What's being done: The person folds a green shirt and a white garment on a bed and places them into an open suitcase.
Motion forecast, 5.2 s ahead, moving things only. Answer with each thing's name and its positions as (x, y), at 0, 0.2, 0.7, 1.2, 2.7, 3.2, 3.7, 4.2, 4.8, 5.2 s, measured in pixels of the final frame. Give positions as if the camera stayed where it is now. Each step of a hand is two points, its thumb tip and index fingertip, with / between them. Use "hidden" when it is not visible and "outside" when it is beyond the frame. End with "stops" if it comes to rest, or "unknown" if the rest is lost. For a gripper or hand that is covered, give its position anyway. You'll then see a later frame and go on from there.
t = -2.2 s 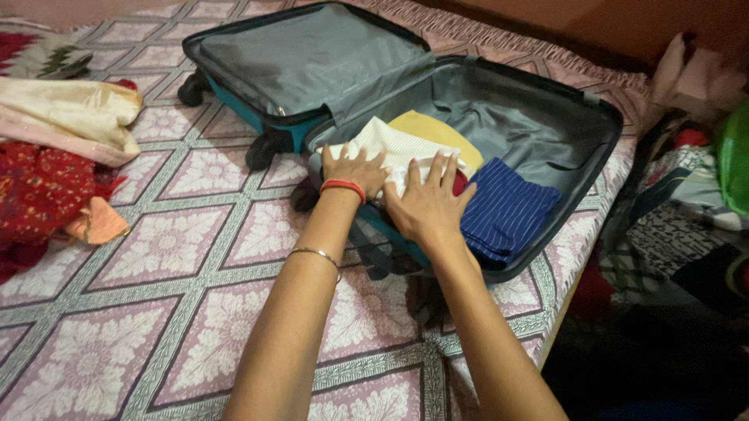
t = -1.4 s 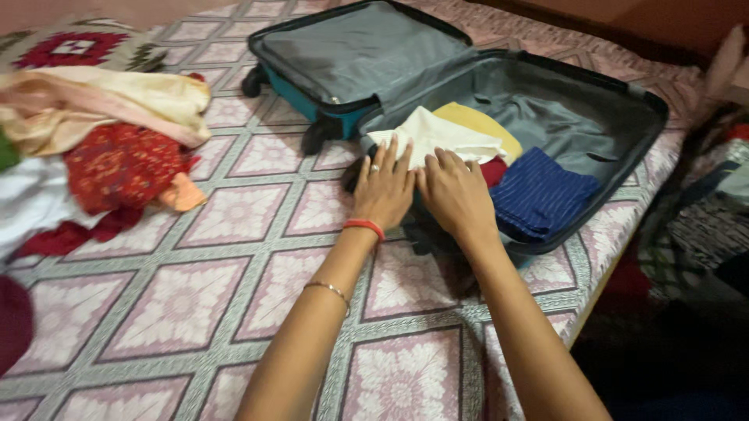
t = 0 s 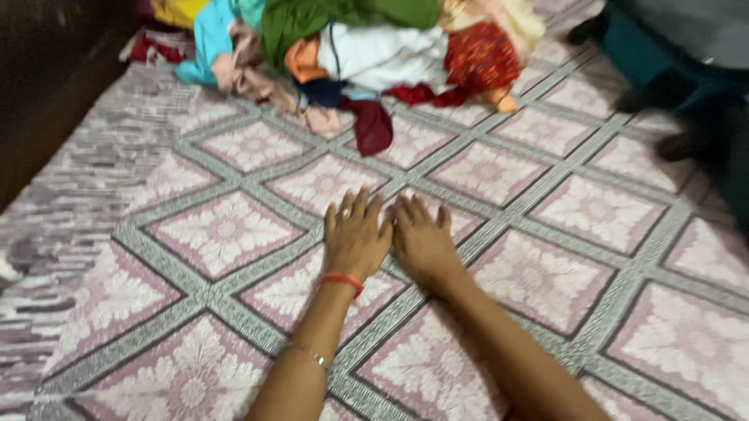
green hooded button shirt: (351, 14) (351, 14) (351, 14) (351, 14) (376, 44) (368, 64) (366, 111) (365, 139) (364, 153) (379, 165)
left hand: (389, 221)/(377, 194) (373, 221)/(364, 191) (349, 184)/(343, 161) (332, 129)/(326, 100) (360, 114)/(350, 114) (353, 134)/(345, 132) (351, 170)/(340, 169) (361, 211)/(347, 201) (350, 183)/(362, 187) (345, 189)/(342, 183)
right hand: (395, 239)/(397, 205) (370, 222)/(370, 193) (364, 185)/(362, 168) (345, 141)/(343, 110) (368, 111)/(378, 68) (366, 132)/(371, 135) (363, 179)/(372, 180) (383, 220)/(391, 213) (382, 222)/(399, 168) (436, 194)/(439, 171)

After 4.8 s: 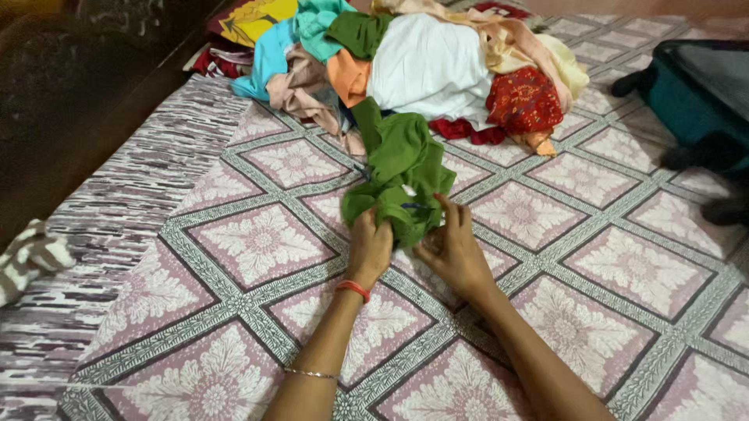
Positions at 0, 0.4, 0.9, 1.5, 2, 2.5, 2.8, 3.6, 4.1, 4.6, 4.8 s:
green hooded button shirt: (400, 175) (414, 192) (445, 199) (418, 281) (407, 285) (406, 288) (431, 276) (445, 275) (410, 262) (390, 278) (392, 268)
left hand: (389, 206)/(399, 211) (386, 212)/(384, 206) (332, 193)/(333, 196) (322, 194)/(311, 196) (293, 207)/(282, 185) (304, 195)/(295, 176) (352, 170)/(315, 151) (397, 213)/(402, 217) (343, 202)/(348, 213) (348, 224)/(330, 231) (337, 188)/(334, 194)
right hand: (417, 249)/(440, 195) (476, 226)/(482, 202) (549, 200)/(559, 200) (466, 226)/(496, 208) (488, 247)/(471, 245) (452, 251)/(452, 247) (502, 251)/(507, 269) (476, 224)/(478, 243) (453, 276)/(450, 278) (439, 233)/(444, 239) (504, 199)/(505, 197)

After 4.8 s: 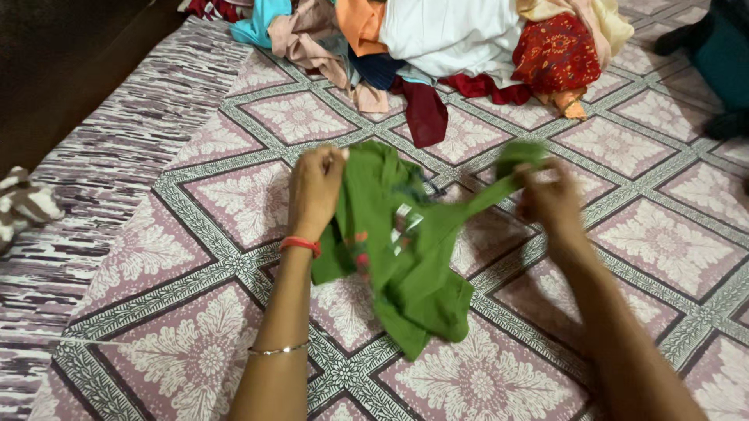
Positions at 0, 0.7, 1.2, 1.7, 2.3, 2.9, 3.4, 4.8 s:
green hooded button shirt: (400, 240) (457, 214) (471, 241) (474, 253) (471, 258) (463, 248) stops
left hand: (345, 153)/(341, 159) (446, 261)/(424, 229) (422, 283)/(419, 288) (461, 309)/(447, 289) (435, 193)/(418, 186) (411, 174)/(396, 168) (425, 182)/(414, 186) (363, 194)/(353, 185)
right hand: (525, 171)/(526, 170) (477, 288)/(494, 247) (560, 301)/(538, 291) (486, 287)/(491, 271) (502, 299)/(514, 292) (512, 321)/(529, 318) (477, 232)/(486, 227) (446, 263)/(448, 245)

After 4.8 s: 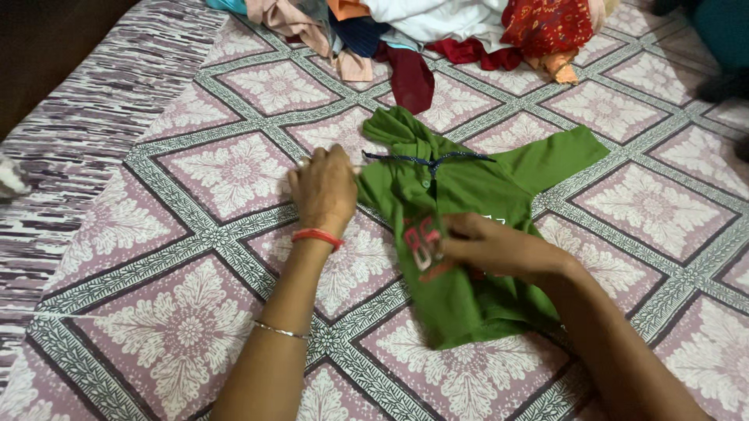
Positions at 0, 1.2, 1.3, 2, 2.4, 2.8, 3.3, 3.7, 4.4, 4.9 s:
left hand: (351, 174)/(341, 165) (433, 179)/(404, 171) (427, 174)/(407, 175) (435, 172)/(420, 158) (453, 313)/(437, 273) (422, 328)/(422, 307) (410, 316)/(409, 307) (427, 200)/(421, 183) (420, 198)/(412, 181) (418, 184)/(414, 176)
right hand: (437, 244)/(440, 226) (464, 210)/(485, 196) (464, 208)/(485, 197) (526, 235)/(546, 248) (527, 275)/(533, 253) (505, 269)/(516, 252) (460, 281)/(491, 288) (447, 241)/(461, 216) (520, 323)/(515, 306) (462, 241)/(464, 241)

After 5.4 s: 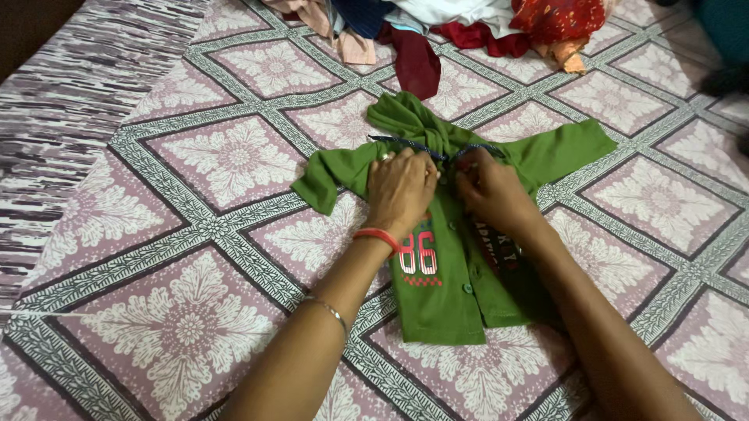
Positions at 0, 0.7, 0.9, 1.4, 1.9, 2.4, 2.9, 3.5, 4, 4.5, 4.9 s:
green hooded button shirt: (456, 228) (457, 220) (454, 217) (455, 215) (455, 214) stops
left hand: (434, 170)/(427, 173) (431, 143)/(417, 154) (431, 162)/(423, 168) (440, 168)/(426, 165) (440, 165)/(427, 162) (433, 161)/(424, 161) (439, 162)/(429, 161) (442, 159)/(429, 161) (442, 158)/(432, 164) (440, 153)/(431, 151) (443, 182)/(436, 182)
right hand: (459, 178)/(464, 163) (456, 169)/(458, 175) (456, 171)/(457, 168) (455, 178)/(458, 173) (456, 173)/(459, 169) (454, 171)/(450, 171) (449, 166)/(457, 166) (453, 166)/(456, 167) (451, 165)/(456, 165) (453, 157)/(452, 163) (454, 204)/(463, 193)

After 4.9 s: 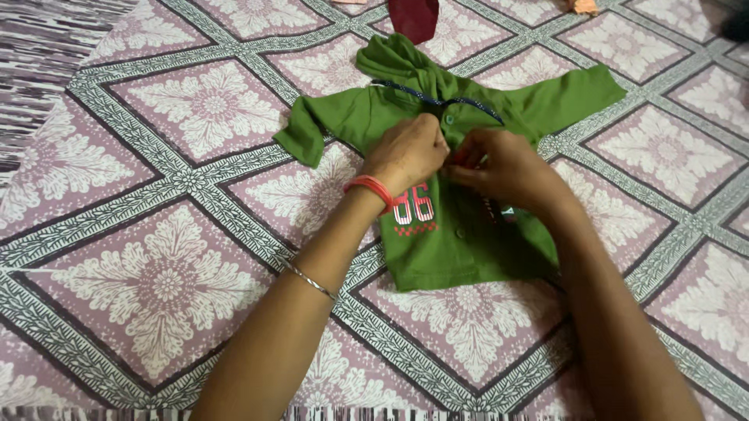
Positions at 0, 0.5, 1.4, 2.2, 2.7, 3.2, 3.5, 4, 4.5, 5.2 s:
left hand: (441, 145)/(434, 145) (436, 164)/(429, 164) (438, 163)/(433, 164) (450, 145)/(427, 149) (450, 137)/(433, 130) (443, 196)/(436, 184) (442, 218)/(436, 194) (455, 217)/(441, 195) (453, 204)/(444, 191) (453, 192)/(448, 203)
right hand: (452, 169)/(462, 157) (464, 176)/(460, 169) (464, 166)/(457, 169) (453, 168)/(464, 160) (462, 152)/(460, 159) (461, 213)/(459, 214) (462, 231)/(468, 219) (468, 219)/(465, 215) (473, 210)/(472, 207) (466, 221)/(469, 214)

